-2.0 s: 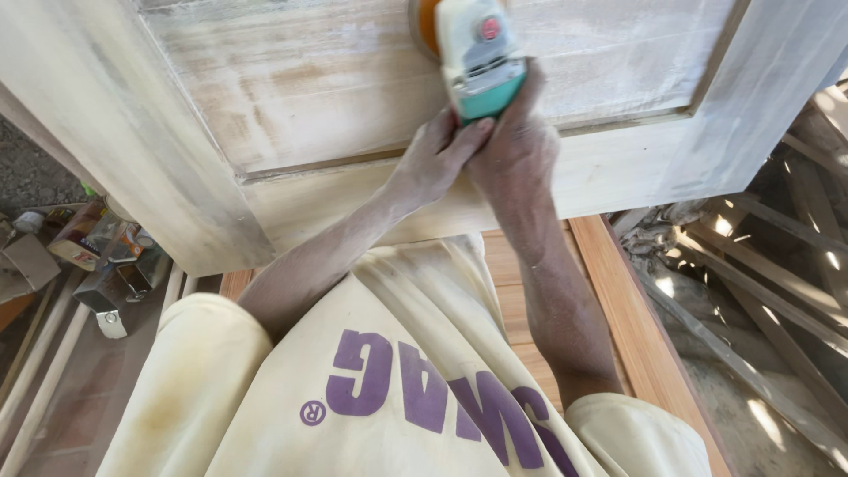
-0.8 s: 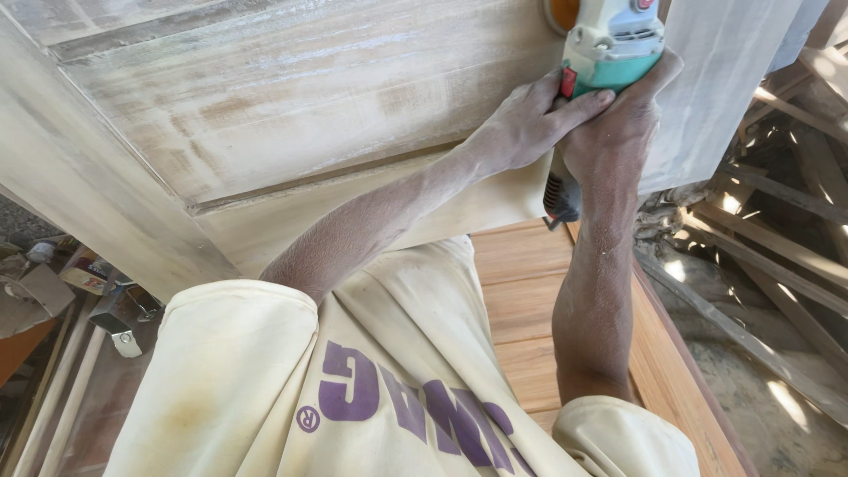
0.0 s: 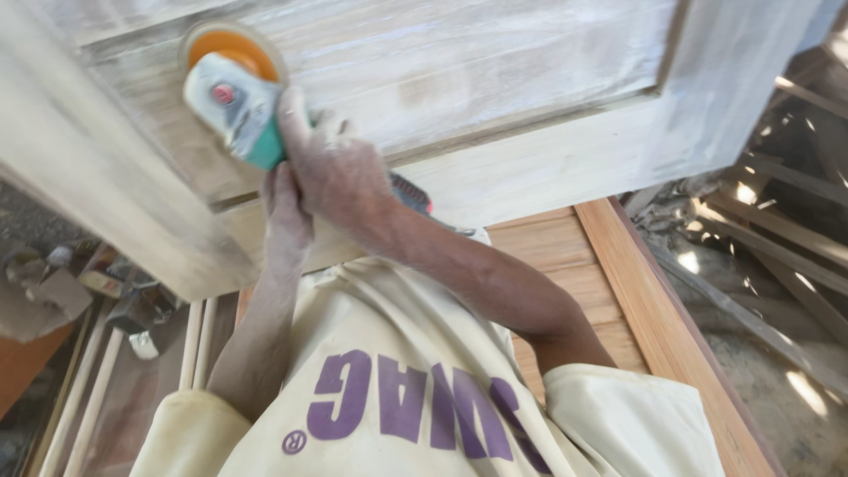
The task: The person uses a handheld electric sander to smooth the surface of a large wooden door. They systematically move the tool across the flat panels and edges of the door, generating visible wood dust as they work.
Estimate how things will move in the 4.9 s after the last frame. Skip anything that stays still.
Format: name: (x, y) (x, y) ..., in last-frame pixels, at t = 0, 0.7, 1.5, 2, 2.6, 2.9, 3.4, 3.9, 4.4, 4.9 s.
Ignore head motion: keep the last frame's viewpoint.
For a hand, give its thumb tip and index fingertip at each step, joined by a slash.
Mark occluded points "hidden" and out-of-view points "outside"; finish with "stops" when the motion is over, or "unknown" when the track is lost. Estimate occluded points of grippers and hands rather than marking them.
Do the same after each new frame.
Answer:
teal and silver electric sander: (244, 111) (511, 59) (613, 58) (530, 94) (519, 77) (465, 103) (643, 57) (673, 53) (654, 104) (564, 138)
left hand: (285, 166)/(301, 140) (526, 114)/(522, 110) (612, 103)/(588, 100) (544, 150)/(531, 154) (522, 136)/(516, 143) (484, 159)/(480, 150) (647, 107)/(608, 108) (672, 96)/(631, 102) (656, 154)/(611, 162) (568, 189)/(544, 198)
right hand: (298, 145)/(298, 89) (509, 112)/(570, 62) (578, 95)/(654, 62) (536, 144)/(592, 94) (519, 127)/(574, 84) (495, 153)/(537, 94) (604, 92)/(701, 56) (631, 87)/(748, 46) (614, 137)/(699, 113) (549, 186)/(608, 154)

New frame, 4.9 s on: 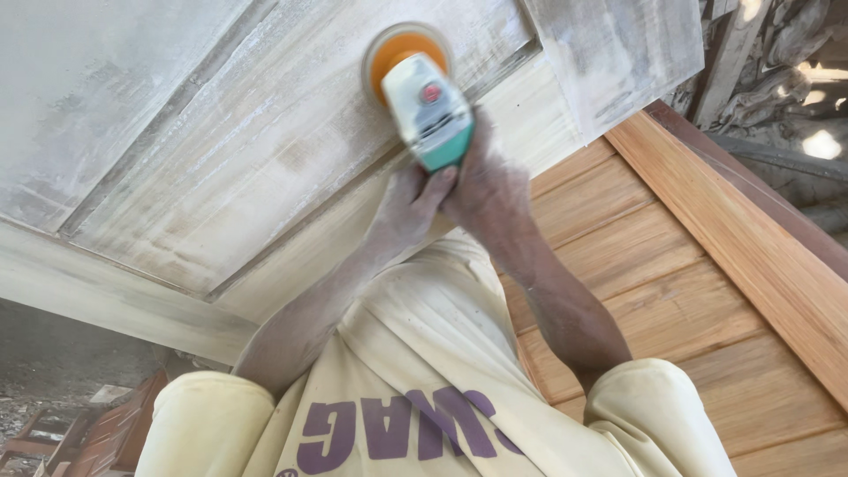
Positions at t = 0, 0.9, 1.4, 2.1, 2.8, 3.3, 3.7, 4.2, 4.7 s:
teal and silver electric sander: (429, 114) (447, 125) (495, 100) (316, 190) (471, 103) (480, 87) (382, 153) (321, 198) (273, 236)
left hand: (448, 168)/(451, 178) (473, 177)/(470, 179) (509, 155)/(495, 159) (355, 228)/(370, 210) (494, 156)/(502, 147) (489, 154)/(483, 122) (393, 211)/(400, 173) (337, 249)/(353, 219) (294, 273)/(312, 241)
right hand: (436, 169)/(484, 111) (454, 175)/(503, 116) (478, 146)/(537, 100) (356, 218)/(360, 165) (469, 144)/(496, 100) (468, 136)/(504, 91) (385, 191)/(402, 151) (335, 233)/(330, 195) (296, 261)/(280, 227)

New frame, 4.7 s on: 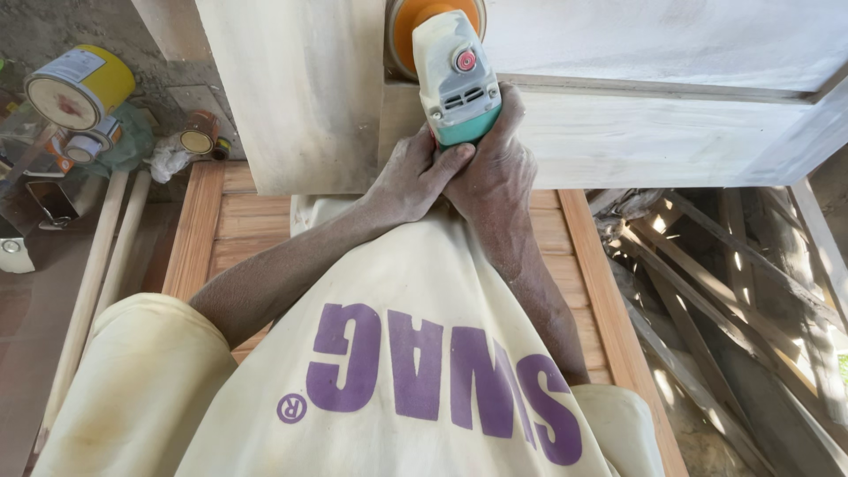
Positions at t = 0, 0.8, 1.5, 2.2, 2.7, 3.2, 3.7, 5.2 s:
teal and silver electric sander: (457, 85) (465, 77) (432, 56) (410, 36) outside outside (425, 29) (645, 71)
left hand: (471, 147)/(462, 124) (466, 141)/(456, 122) (425, 124)/(425, 110) (403, 105)/(403, 97) outside (398, 67)/(404, 68) (417, 96)/(421, 96) (644, 125)/(611, 119)
right hand: (440, 131)/(506, 87) (435, 125)/(510, 85) (398, 107)/(478, 67) (377, 94)/(457, 50) outside (375, 57)/(455, 7) (396, 86)/(468, 48) (612, 115)/(690, 83)

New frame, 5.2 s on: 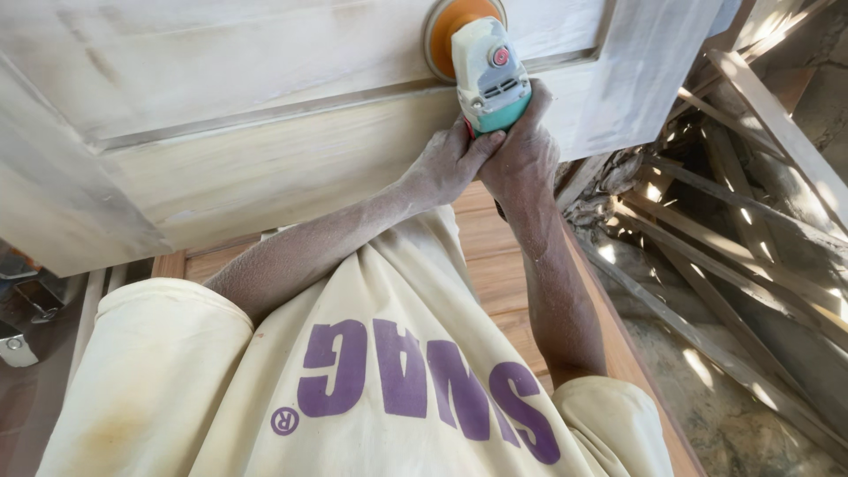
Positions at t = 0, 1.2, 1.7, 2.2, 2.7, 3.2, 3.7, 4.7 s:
teal and silver electric sander: (490, 80) (539, 71) (489, 82) (528, 76) (364, 74) (216, 70) (228, 67) (250, 47)
left hand: (500, 132)/(484, 127) (544, 124)/(523, 123) (503, 134)/(489, 135) (531, 133)/(505, 131) (379, 131)/(382, 124) (251, 124)/(278, 105) (262, 120)/(284, 110) (271, 109)/(298, 108)
right hand: (475, 126)/(531, 83) (514, 111)/(580, 75) (474, 132)/(539, 88) (497, 116)/(561, 87) (365, 121)/(410, 76) (268, 115)/(272, 50) (267, 107)/(269, 50) (268, 81)/(287, 29)

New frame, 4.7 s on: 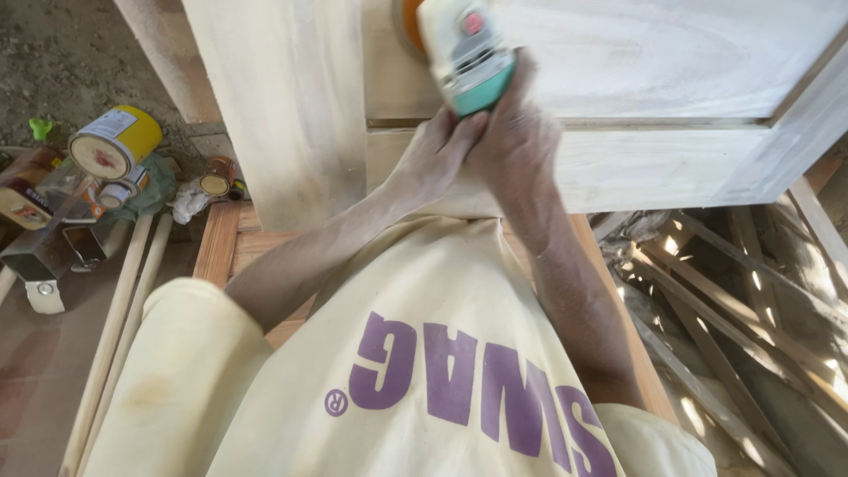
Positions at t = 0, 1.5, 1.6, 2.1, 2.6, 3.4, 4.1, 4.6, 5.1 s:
teal and silver electric sander: (469, 56) (459, 66) (507, 70) (658, 86) (725, 90) (635, 83) (577, 108) (735, 104) (485, 74)
left hand: (479, 114)/(475, 116) (473, 124)/(475, 119) (513, 124)/(511, 120) (653, 136)/(619, 147) (727, 134)/(682, 132) (630, 139)/(602, 136) (519, 176)/(512, 143) (521, 168)/(536, 120) (496, 139)/(490, 123)
right hand: (472, 88)/(523, 45) (475, 116)/(521, 72) (515, 115)/(561, 80) (631, 119)/(709, 91) (690, 121)/(775, 99) (602, 120)/(665, 101) (555, 156)/(621, 114) (677, 142)/(760, 115) (487, 122)/(540, 84)

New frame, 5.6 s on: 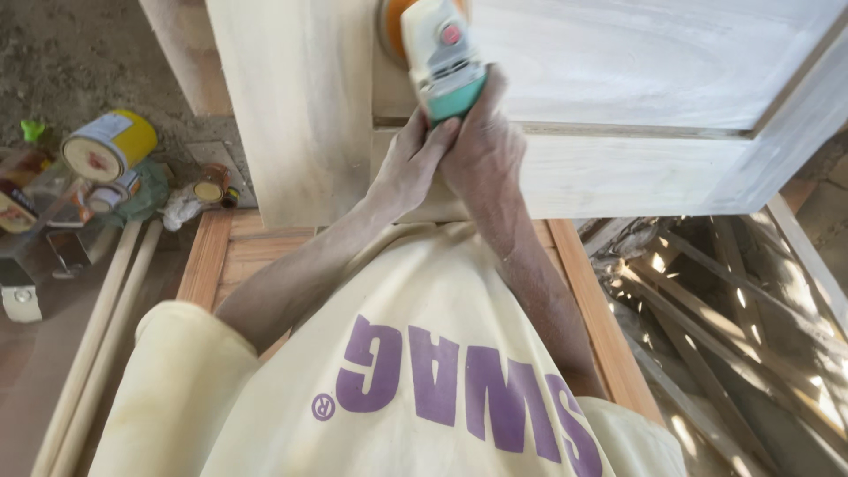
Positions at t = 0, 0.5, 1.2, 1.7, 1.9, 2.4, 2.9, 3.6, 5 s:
teal and silver electric sander: (444, 64) (479, 42) (479, 33) (469, 19) (458, 43) (439, 88) (449, 29) (447, 23) (776, 88)
left hand: (453, 123)/(452, 108) (475, 97)/(474, 94) (473, 86)/(473, 80) (462, 68)/(461, 75) (454, 97)/(451, 95) (436, 144)/(437, 132) (445, 90)/(443, 92) (458, 85)/(463, 76) (771, 120)/(724, 119)
right hand: (446, 114)/(492, 76) (462, 79)/(518, 47) (456, 74)/(524, 36) (439, 56)/(515, 15) (436, 86)/(501, 47) (419, 139)/(481, 97) (436, 80)/(501, 45) (461, 76)/(517, 31) (733, 104)/(817, 99)

